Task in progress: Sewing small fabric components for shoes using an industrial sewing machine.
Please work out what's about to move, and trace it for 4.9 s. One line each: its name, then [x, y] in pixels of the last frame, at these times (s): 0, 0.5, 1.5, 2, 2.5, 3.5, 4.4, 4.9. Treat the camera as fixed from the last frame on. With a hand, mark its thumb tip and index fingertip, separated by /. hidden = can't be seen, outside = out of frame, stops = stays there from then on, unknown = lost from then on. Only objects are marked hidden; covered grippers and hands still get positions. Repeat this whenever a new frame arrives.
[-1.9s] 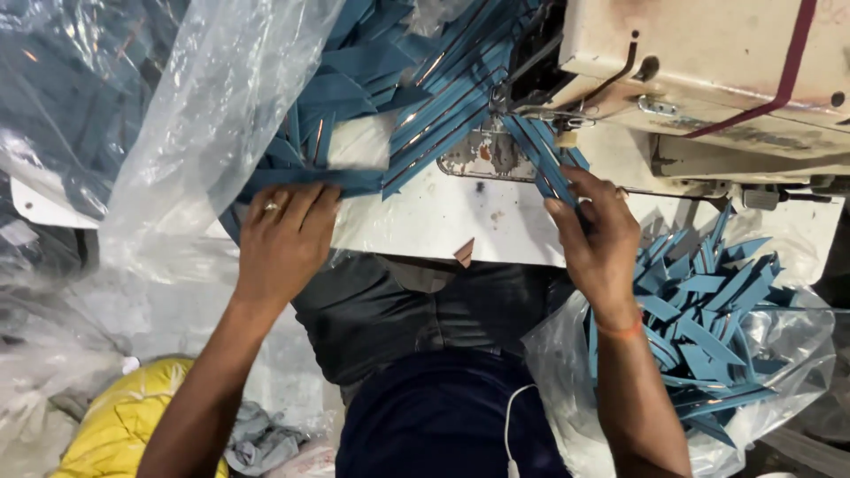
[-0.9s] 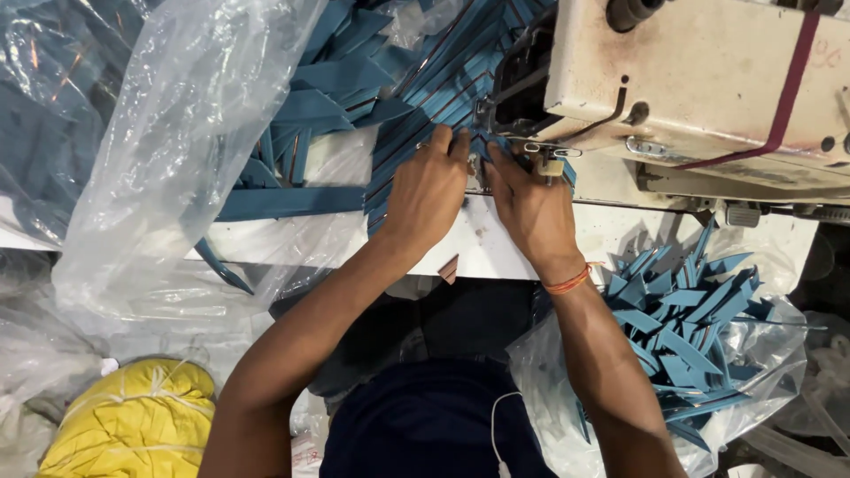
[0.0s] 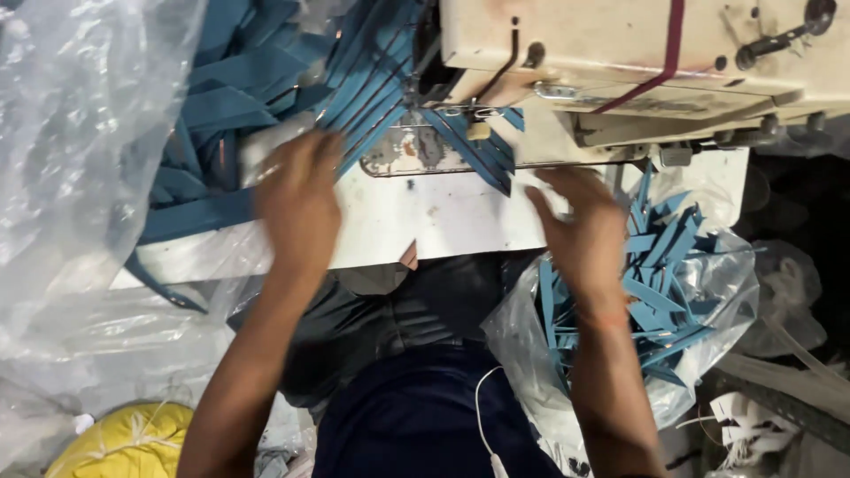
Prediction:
chain of stitched blue strips: [379, 73] [379, 73] [386, 72] [385, 66] [383, 57] [381, 92] [387, 67] [386, 62]
blue fabric strip: [206, 215] [245, 240] [366, 179] [365, 171] [368, 161] [360, 163] hidden hidden
blue fabric strip: hidden [634, 239] [470, 157] [466, 153] [469, 139] [474, 158] hidden hidden
blue fabric strip: hidden hidden [244, 215] [244, 215] [244, 215] [235, 216] [367, 176] [371, 167]
blue fabric strip: hidden hidden hidden hidden hidden [601, 221] [466, 158] [468, 152]
left hand: [330, 165]/[337, 134] [311, 226]/[299, 219] [404, 165]/[406, 123] [403, 153]/[405, 115] [404, 140]/[404, 98] [292, 223]/[272, 193] [407, 141]/[401, 133] [405, 137]/[403, 119]
right hand: [531, 190]/[541, 176] [601, 241]/[617, 240] [448, 165]/[443, 139] [444, 152]/[435, 129] [441, 138]/[437, 118] [578, 227]/[604, 222] [439, 157]/[440, 135] [436, 141]/[436, 122]

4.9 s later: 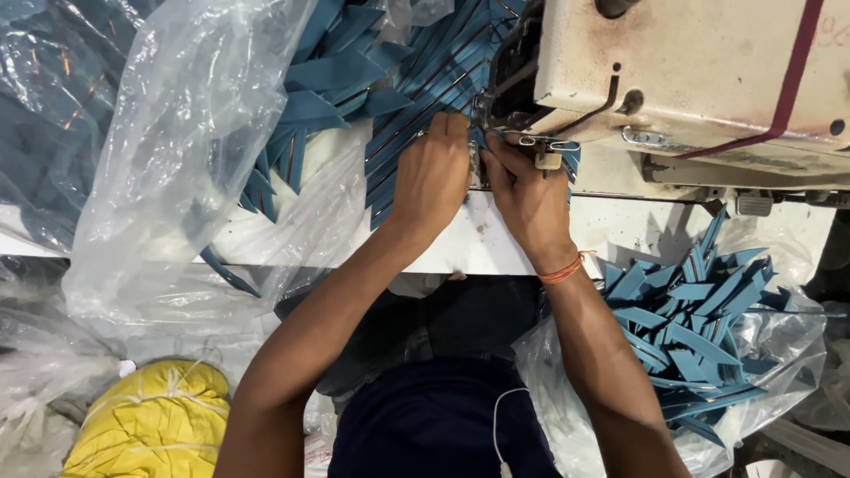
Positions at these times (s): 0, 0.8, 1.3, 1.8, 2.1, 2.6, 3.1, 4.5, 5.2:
chain of stitched blue strips: [449, 73] [447, 93] [447, 93] [447, 93] [447, 93] [455, 77] stops
blue fabric strip: hidden hidden [267, 129] [322, 113] [384, 154] [420, 176] [414, 182] [409, 163] hidden
blue fabric strip: hidden hidden [624, 282] [611, 269] [511, 186] [518, 180] [514, 174] [522, 185] hidden
blue fabric strip: hidden hidden hidden hidden hidden hidden hidden [352, 126] [398, 204]
left hand: [456, 149]/[457, 131] [327, 125]/[320, 90] [292, 126]/[281, 103] [314, 137]/[309, 103] [395, 160]/[411, 144] [446, 160]/[456, 134] [452, 160]/[458, 131] [375, 155]/[352, 96] [429, 208]/[430, 182]
right hand: [489, 158]/[492, 139] [653, 243]/[667, 236] [607, 288]/[633, 275] [605, 273]/[616, 248] [508, 189]/[507, 168] [495, 182]/[499, 156] [491, 174]/[494, 150] [635, 273]/[649, 285] [644, 295]/[657, 305]

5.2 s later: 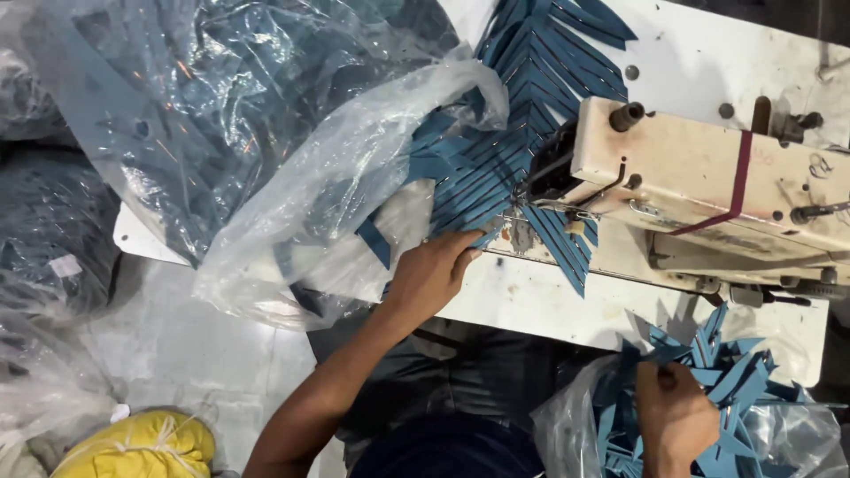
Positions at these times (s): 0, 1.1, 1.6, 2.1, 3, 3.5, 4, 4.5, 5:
chain of stitched blue strips: [518, 126] [519, 139] [516, 142] [513, 142] [501, 174] [501, 174] [516, 152] stops
blue fabric strip: [445, 252] [453, 252] [454, 247] [458, 239] [443, 238] hidden hidden hidden hidden
blue fabric strip: [661, 372] [538, 259] [539, 250] [544, 243] [536, 260] hidden hidden hidden hidden
blue fabric strip: hidden hidden hidden hidden [647, 343] [542, 268] [545, 253] [541, 245] [546, 240]
left hand: [475, 254]/[477, 235] [490, 247]/[496, 220] [485, 238]/[496, 208] [490, 225]/[499, 197] [350, 197]/[353, 171] [460, 264]/[477, 232] [488, 250]/[490, 222] [488, 238]/[494, 215] [492, 231]/[495, 208]
right hand: [649, 365]/[662, 378] [524, 255]/[528, 235] [522, 239]/[523, 222] [523, 228]/[526, 215] [646, 345]/[647, 338] [526, 265]/[533, 247] [525, 257]/[530, 237] [523, 247]/[525, 230] [524, 237]/[524, 222]

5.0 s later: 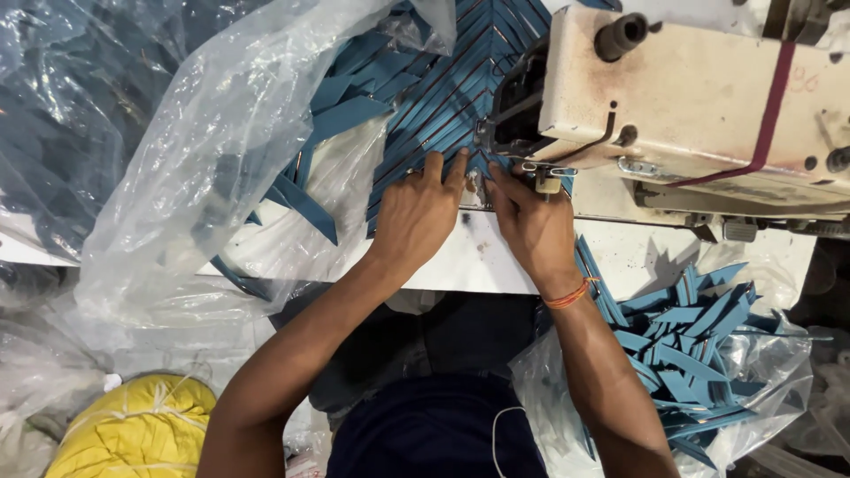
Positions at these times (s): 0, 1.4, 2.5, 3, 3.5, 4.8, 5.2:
chain of stitched blue strips: [465, 82] [456, 97] [456, 84] [442, 88] stops
blue fabric strip: hidden [407, 200] [423, 183] [404, 182] [409, 195] hidden hidden
blue fabric strip: [598, 281] [533, 227] [515, 190] [503, 204] [490, 223] hidden hidden
blue fabric strip: hidden [320, 212] [320, 212] [320, 212] [359, 228] [404, 215] [406, 209]
blue fabric strip: hidden hidden hidden hidden [595, 341] [497, 216] [498, 205]
left hand: [455, 182]/[458, 151] [438, 198]/[453, 168] [448, 180]/[453, 144] [438, 188]/[441, 152] [357, 236]/[360, 216] [430, 206]/[446, 166] [432, 202]/[446, 159]
right hand: [494, 186]/[493, 168] [518, 231]/[525, 206] [489, 183]/[488, 163] [508, 216]/[517, 186] [569, 331]/[588, 322] [478, 214]/[483, 185] [485, 202]/[481, 181]

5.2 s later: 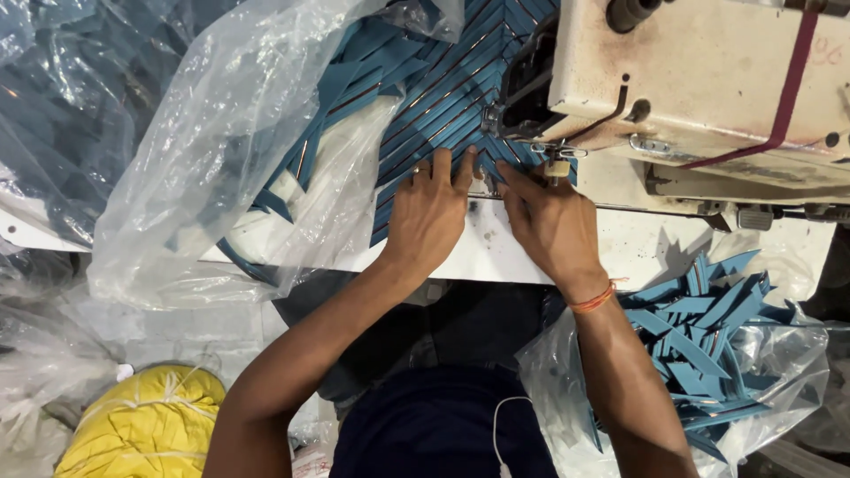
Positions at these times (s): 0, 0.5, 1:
left hand: [451, 190]/[465, 148] [459, 176]/[468, 139] [461, 171]/[470, 128]

